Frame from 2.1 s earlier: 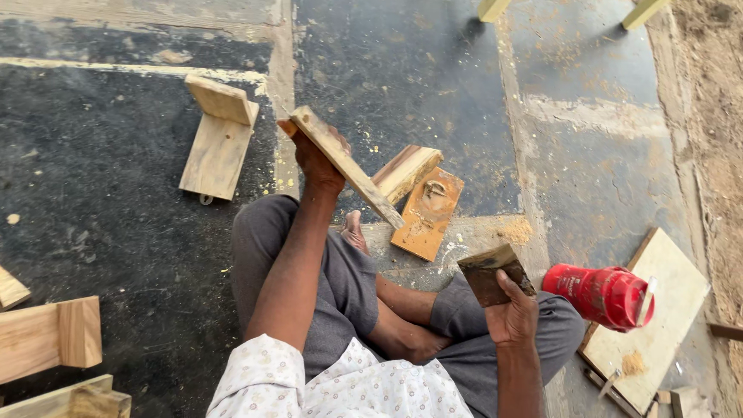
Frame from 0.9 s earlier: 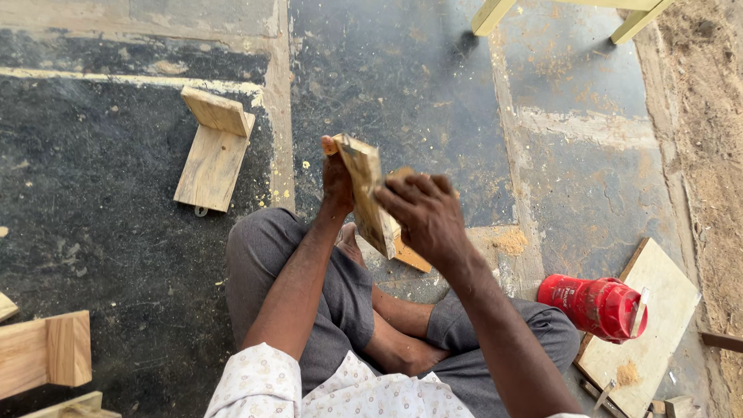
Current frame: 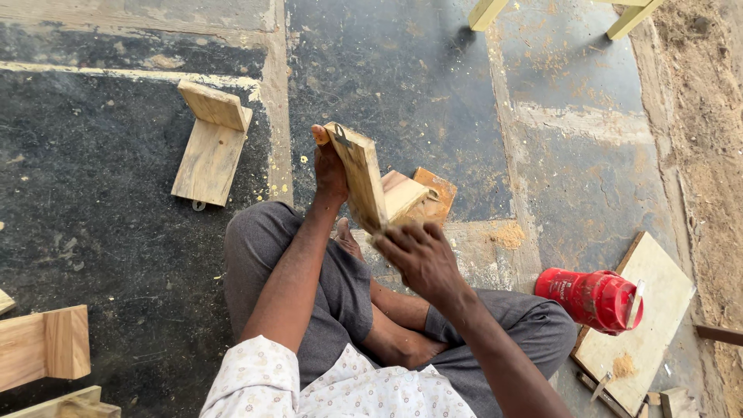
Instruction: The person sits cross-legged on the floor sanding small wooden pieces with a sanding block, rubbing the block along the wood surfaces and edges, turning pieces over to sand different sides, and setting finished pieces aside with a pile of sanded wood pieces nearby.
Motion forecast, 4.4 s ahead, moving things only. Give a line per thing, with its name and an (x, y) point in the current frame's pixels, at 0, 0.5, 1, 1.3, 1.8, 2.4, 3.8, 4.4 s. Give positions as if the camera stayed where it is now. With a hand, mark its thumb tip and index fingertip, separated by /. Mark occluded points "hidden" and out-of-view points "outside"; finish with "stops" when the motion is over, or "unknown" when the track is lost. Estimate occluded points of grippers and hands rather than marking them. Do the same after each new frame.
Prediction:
L-shaped wooden bracket with dark brown stripe: (370, 183) (375, 184) (379, 179) (380, 187) (323, 188) (335, 175) (354, 176) (358, 177)
dark flat sanding block (scraper): (401, 229) (462, 264) (460, 274) (448, 273) (453, 270) (453, 282) (357, 190) (376, 187)
left hand: (309, 127)/(347, 128) (351, 123)/(356, 149) (392, 162)/(345, 130) (385, 174)/(342, 120) (297, 122)/(297, 117) (300, 120)/(296, 110) (394, 135)/(398, 130) (391, 127)/(393, 124)
right hand: (394, 251)/(374, 237) (463, 271)/(463, 255) (464, 277)/(462, 264) (454, 275)/(452, 264) (457, 271)/(456, 262) (460, 283)/(461, 272) (356, 204)/(346, 202) (389, 207)/(364, 198)

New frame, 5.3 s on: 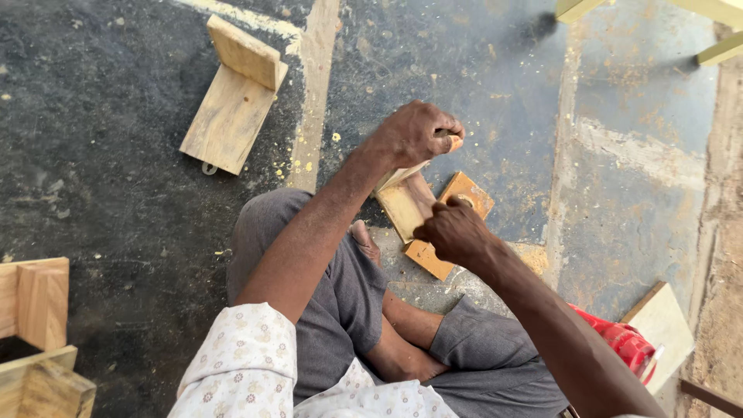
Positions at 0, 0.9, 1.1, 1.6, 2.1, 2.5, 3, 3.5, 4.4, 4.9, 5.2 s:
L-shaped wooden bracket with dark brown stripe: (403, 192) (393, 189) (406, 193) (398, 180) (401, 186) (387, 161) (370, 152) (384, 169) (413, 198) (452, 220) (337, 116)
dark flat sanding block (scraper): (427, 230) (397, 189) (429, 233) (395, 200) (443, 193) (468, 278) (439, 287) (425, 227) (487, 293) (489, 300) (476, 285)
left hand: (458, 144)/(461, 133) (460, 144)/(460, 136) (458, 148)/(462, 138) (445, 140)/(448, 131) (453, 140)/(446, 134) (413, 96)/(406, 97) (382, 90)/(351, 97) (403, 116)/(375, 113) (304, 165)/(316, 112) (388, 205)/(376, 141) (265, 82)/(235, 61)
right hand: (437, 235)/(414, 231) (407, 204)/(380, 201) (436, 237)/(413, 228) (405, 189)/(401, 188) (458, 192)/(459, 186) (475, 278)/(478, 265) (445, 283)/(447, 272) (419, 239)/(420, 224) (499, 299)/(505, 278) (501, 306)/(508, 285) (486, 287)/(493, 265)

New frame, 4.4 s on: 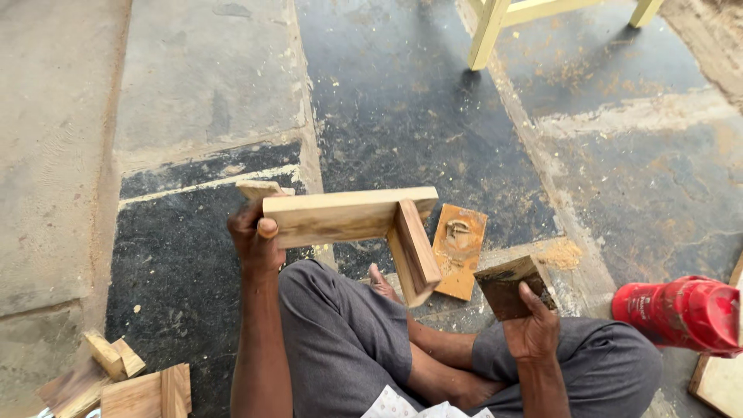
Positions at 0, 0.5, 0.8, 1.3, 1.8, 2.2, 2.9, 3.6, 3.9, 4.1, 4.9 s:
L-shaped wooden bracket with dark brown stripe: (366, 223) (381, 222) (291, 194) (194, 307) (211, 302) (230, 308) (349, 213) (363, 211) (364, 216) (353, 211) (176, 413)
dark flat sanding block (scraper): (512, 288) (520, 294) (513, 289) (499, 275) (503, 269) (493, 258) (416, 216) (405, 189) (424, 225) (468, 221) (448, 210)
left hand: (267, 225)/(280, 198) (316, 226)/(307, 195) (237, 192)/(225, 191) (139, 277)/(111, 282) (149, 267)/(145, 270) (171, 270)/(172, 270) (285, 185)/(286, 172) (312, 174)/(307, 166) (317, 171)/(288, 160) (314, 169)/(277, 147) (112, 409)/(94, 390)
right hand: (524, 288)/(524, 267) (532, 295)/(532, 273) (520, 286)/(521, 264) (509, 272)/(505, 252) (509, 265)/(502, 245) (499, 255)/(493, 235) (418, 222)/(416, 208) (403, 198)/(392, 191) (425, 237)/(418, 228) (472, 218)/(469, 208) (365, 243)/(335, 247)

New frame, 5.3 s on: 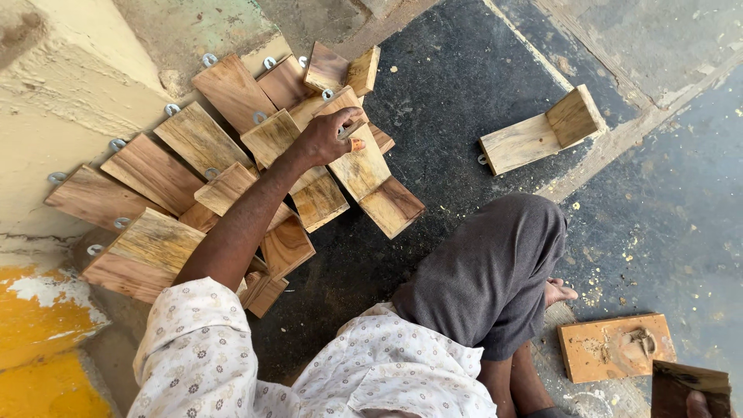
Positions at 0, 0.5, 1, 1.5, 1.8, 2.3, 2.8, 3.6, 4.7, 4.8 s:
L-shaped wooden bracket with dark brown stripe: (371, 176) (360, 181) (367, 184) (374, 198) stops
pale L-shaped wooden bracket: (541, 132) (541, 132) (541, 132) (541, 132) (567, 147) (657, 307) (641, 322) (626, 329) (607, 316) (607, 316)
dark flat sanding block (scraper): (690, 388) (687, 388) (685, 410) outside outside outside (597, 334) (618, 369) (610, 334) (621, 343)
left hand: (364, 146)/(357, 112) (340, 139)/(337, 126) (347, 140)/(332, 125) (511, 175)/(499, 119) (517, 182)/(531, 122) (556, 262)/(656, 266) (646, 275)/(665, 264) (633, 287)/(648, 276) (651, 310)/(630, 288) (652, 309)/(629, 289)
right hand: (574, 278)/(539, 237) (583, 292)/(538, 238) (692, 415)/(710, 407) outside outside outside (601, 328)/(594, 327) (642, 388)/(623, 379) (603, 359)/(589, 326) (611, 363)/(596, 332)

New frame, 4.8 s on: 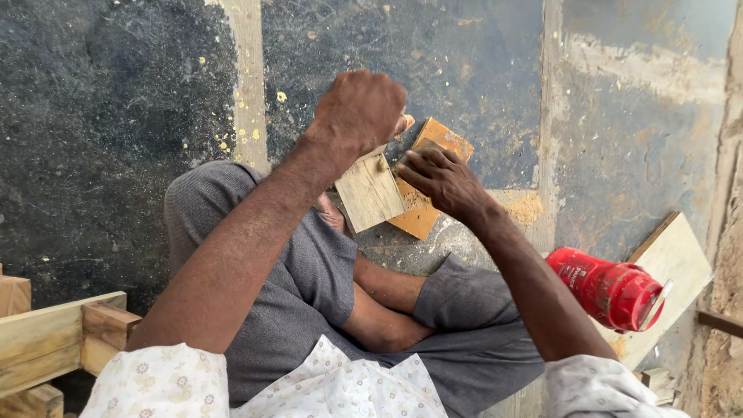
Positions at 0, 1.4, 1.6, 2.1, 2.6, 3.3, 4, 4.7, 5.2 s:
pale L-shaped wooden bracket: (368, 181) (373, 207) (370, 201) (367, 185) (369, 186) (367, 189) (367, 193) (394, 194) (358, 183)
dark flat sanding block (scraper): (416, 157) (402, 165) (419, 203) (436, 177) (422, 210) (413, 218) (392, 185) (417, 169) (398, 192)
left hand: (402, 118)/(373, 118) (410, 117)/(394, 130) (409, 113)/(392, 128) (413, 122)/(384, 108) (409, 118)/(383, 111) (415, 125)/(382, 116) (411, 116)/(391, 114) (401, 119)/(390, 97) (413, 114)/(398, 122)
right hand: (423, 179)/(393, 169) (390, 176)/(375, 176) (442, 209)/(412, 208) (450, 197)/(416, 186) (433, 213)/(403, 210) (431, 224)/(405, 225) (407, 191)/(380, 190) (427, 184)/(417, 166) (415, 206)/(388, 193)

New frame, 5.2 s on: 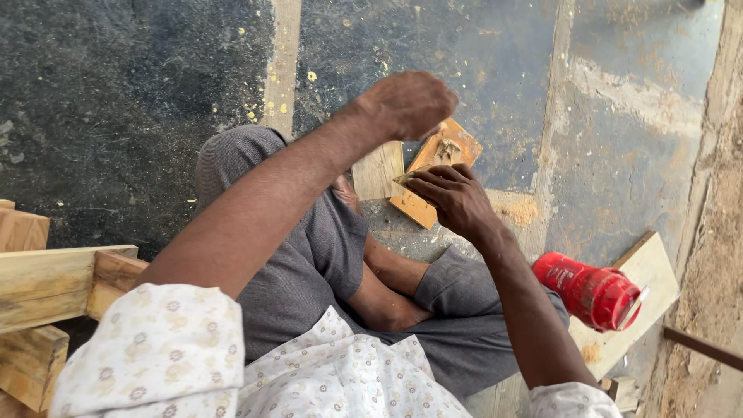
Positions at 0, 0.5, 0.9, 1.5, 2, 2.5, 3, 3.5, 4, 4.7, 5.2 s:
dark flat sanding block (scraper): (412, 180) (405, 166) (400, 175) (486, 158) (466, 177) (466, 169) (415, 183) (400, 169) (398, 193) (408, 186) (410, 193)
left hand: (434, 109)/(420, 115) (439, 96)/(426, 110) (446, 109)/(426, 107) (443, 101)/(426, 110) (441, 120)/(427, 113) (443, 116)/(428, 113) (442, 106)/(427, 114) (452, 126)/(434, 113) (448, 104)/(433, 116) (452, 122)/(432, 112) (451, 117)/(430, 107)
right hand: (427, 194)/(403, 180) (411, 195)/(392, 182) (405, 193)/(397, 188) (488, 169)/(470, 159) (483, 178)/(463, 174) (483, 180)/(463, 171) (418, 185)/(414, 180) (412, 177)/(395, 169) (417, 190)/(389, 183) (407, 207)/(389, 199) (414, 220)/(396, 208)

